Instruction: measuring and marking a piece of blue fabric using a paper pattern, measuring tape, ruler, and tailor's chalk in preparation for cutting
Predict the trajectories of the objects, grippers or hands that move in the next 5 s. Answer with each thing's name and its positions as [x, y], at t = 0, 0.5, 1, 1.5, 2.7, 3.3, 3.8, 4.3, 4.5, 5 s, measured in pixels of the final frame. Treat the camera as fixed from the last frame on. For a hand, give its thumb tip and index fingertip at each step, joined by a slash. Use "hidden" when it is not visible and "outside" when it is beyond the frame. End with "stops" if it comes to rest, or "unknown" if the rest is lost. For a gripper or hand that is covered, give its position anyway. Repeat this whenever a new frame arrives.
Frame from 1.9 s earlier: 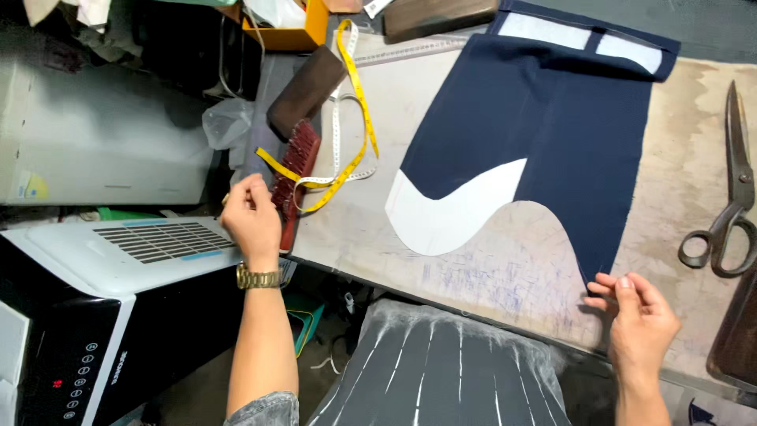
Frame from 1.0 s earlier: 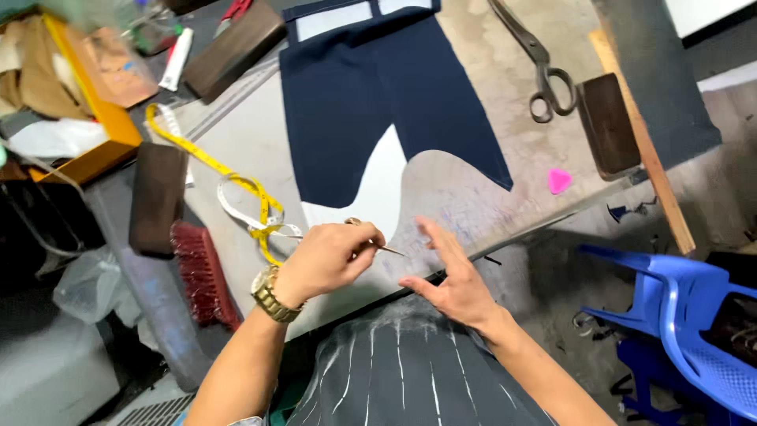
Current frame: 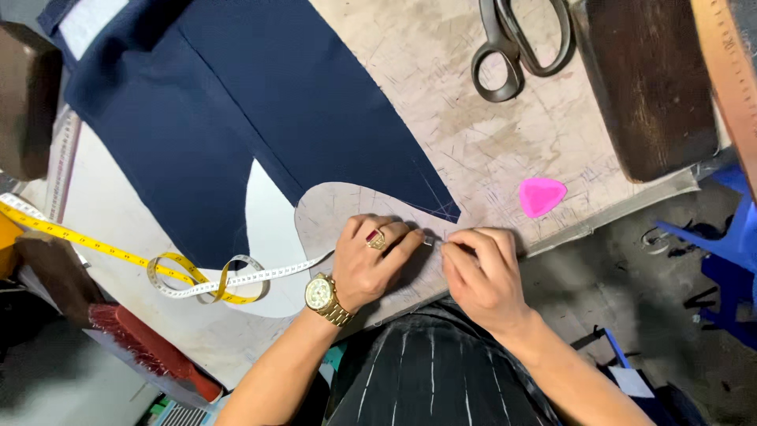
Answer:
yellow and white measuring tape: [177, 275] [219, 252] [226, 247] [226, 247] [214, 239] stops
left hand: [410, 254]/[422, 235] [438, 227]/[443, 215] [439, 217]/[442, 215] [437, 218]/[441, 213] [401, 206]/[408, 198] [402, 202]/[405, 203] [402, 205]/[405, 201] [404, 205]/[408, 202] [400, 215]/[409, 201] [394, 210]/[410, 201]
right hand: [447, 245]/[441, 247] [464, 214]/[464, 231] [465, 212]/[464, 232] [458, 214]/[457, 229] [447, 218]/[442, 218] [449, 218]/[445, 218] stops

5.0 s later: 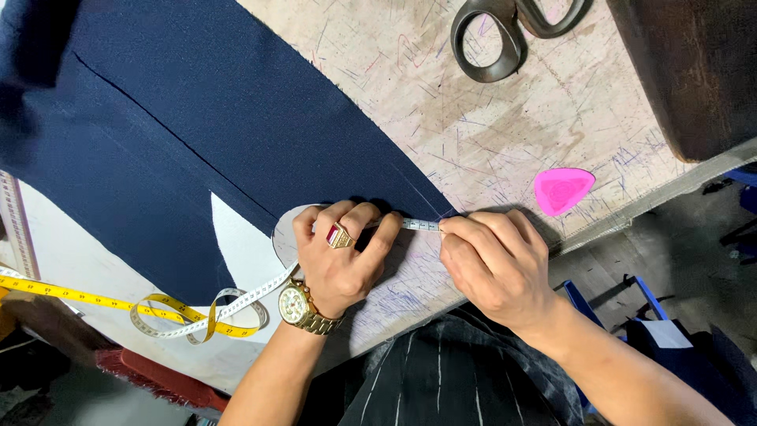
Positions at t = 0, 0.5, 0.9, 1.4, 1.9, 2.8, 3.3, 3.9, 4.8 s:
yellow and white measuring tape: [163, 314] [158, 316] [152, 317] [141, 322] [132, 319] [120, 319] [107, 328] [108, 331] [99, 324]
left hand: [379, 238]/[398, 219] [379, 240]/[398, 220] [379, 242]/[399, 221] [377, 242]/[396, 221] [341, 247]/[359, 221] [339, 238]/[353, 215] [336, 240]/[350, 218] [334, 239]/[349, 219] [317, 224]/[320, 218]
right hand: [449, 235]/[443, 241] [452, 225]/[455, 244] [442, 232]/[450, 249] [410, 234]/[407, 236] [408, 234]/[411, 239] [403, 232]/[402, 235] [367, 229]/[374, 237] [362, 230]/[372, 237] [349, 222]/[358, 235]

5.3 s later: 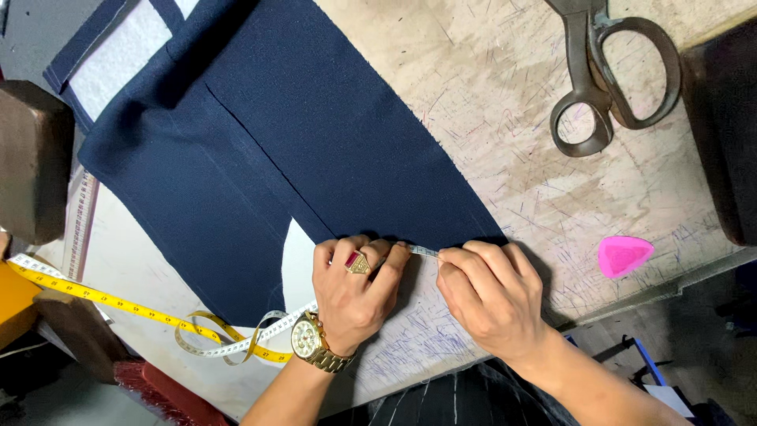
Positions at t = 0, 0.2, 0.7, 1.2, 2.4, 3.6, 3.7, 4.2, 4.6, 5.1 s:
yellow and white measuring tape: [201, 331] [201, 329] [203, 327] [203, 327] [171, 334] stops
left hand: [394, 258]/[404, 244] [394, 259]/[406, 244] [396, 262]/[405, 246] [396, 254]/[406, 244] [364, 267]/[355, 259] [353, 262]/[361, 252] [353, 261]/[363, 252] [351, 257]/[357, 246] stops
right hand: [442, 260]/[446, 271] [444, 258]/[448, 270] [443, 257]/[448, 272] [442, 258]/[448, 273] [407, 250]/[416, 272] [410, 249]/[416, 268] stops

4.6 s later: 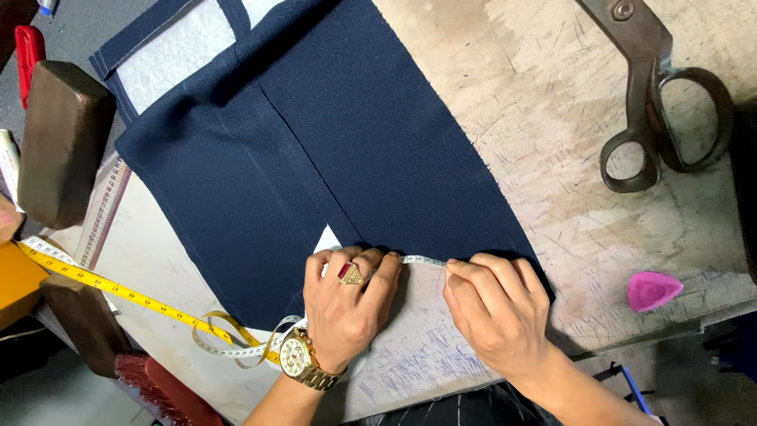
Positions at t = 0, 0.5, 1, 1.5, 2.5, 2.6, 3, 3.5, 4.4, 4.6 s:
yellow and white measuring tape: [213, 330] [213, 331] [212, 330] [214, 331] [208, 341] [204, 345] [187, 349] [183, 348] [184, 342] [183, 341]
left hand: [391, 263]/[395, 254] [390, 263]/[394, 254] [390, 266]/[395, 255] [407, 266]/[411, 257] [401, 269]/[409, 260] [401, 271]/[408, 259] [375, 285]/[365, 277] [362, 286]/[360, 278] [359, 278]/[355, 275] [361, 276]/[355, 274]
right hand: [452, 265]/[453, 282] [451, 266]/[453, 283] [451, 266]/[453, 283] [451, 268]/[454, 286] [431, 275]/[430, 278] [422, 274]/[422, 276] [413, 272]/[418, 282] [415, 263]/[418, 278] [416, 266]/[419, 276] [414, 269]/[418, 277]

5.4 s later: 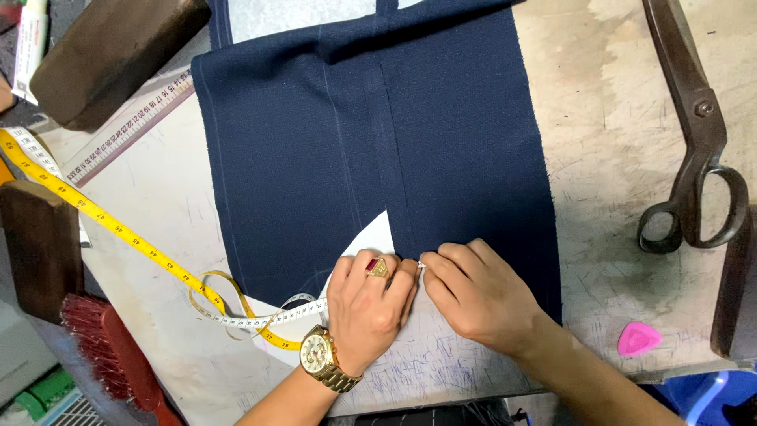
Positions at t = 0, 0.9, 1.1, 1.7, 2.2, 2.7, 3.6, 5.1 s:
yellow and white measuring tape: [213, 297] [193, 315] [194, 314] [193, 315] [185, 324] [199, 337] [209, 341] [211, 356]
left hand: [412, 267]/[409, 270] [369, 293]/[369, 299] [365, 290]/[365, 296] [353, 292]/[363, 305] [347, 299]/[357, 316] [328, 343]/[336, 352] [334, 345]/[342, 348] [304, 396]/[323, 394]
right hand: [428, 276]/[429, 270] [408, 270]/[415, 280] [411, 274]/[414, 275] [410, 271]/[416, 275] [386, 296]/[382, 291] [368, 295]/[373, 300] [352, 312]/[363, 314] [336, 373]/[347, 368]

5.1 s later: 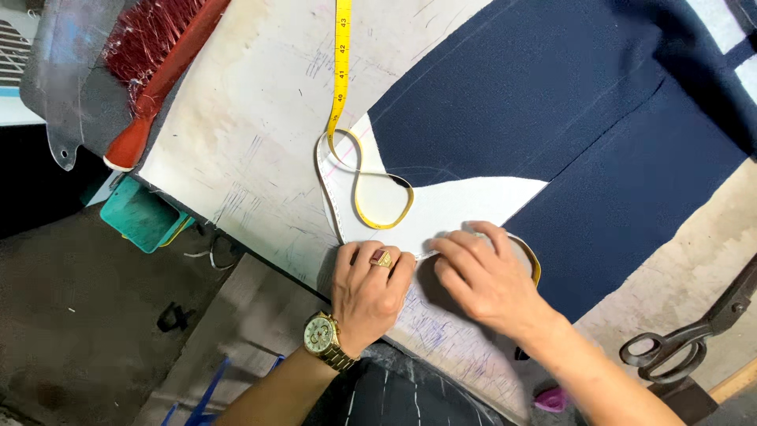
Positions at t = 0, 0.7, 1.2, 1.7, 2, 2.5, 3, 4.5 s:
yellow and white measuring tape: [334, 144] [334, 153] [333, 151] [335, 152] [334, 153] [341, 156] stops
left hand: [400, 254]/[402, 266] [369, 250]/[372, 258] [382, 250]/[379, 254] [361, 255]/[363, 255] [349, 251]/[352, 250] [357, 250]/[356, 254] [337, 239]/[342, 240] [335, 215]/[334, 210]
right hand: [443, 261]/[445, 265] [427, 258]/[433, 268] [403, 267]/[404, 270] [389, 264]/[391, 270] [391, 268]/[391, 273] [372, 272]/[371, 274] [368, 269]/[367, 270] [344, 247]/[341, 245]

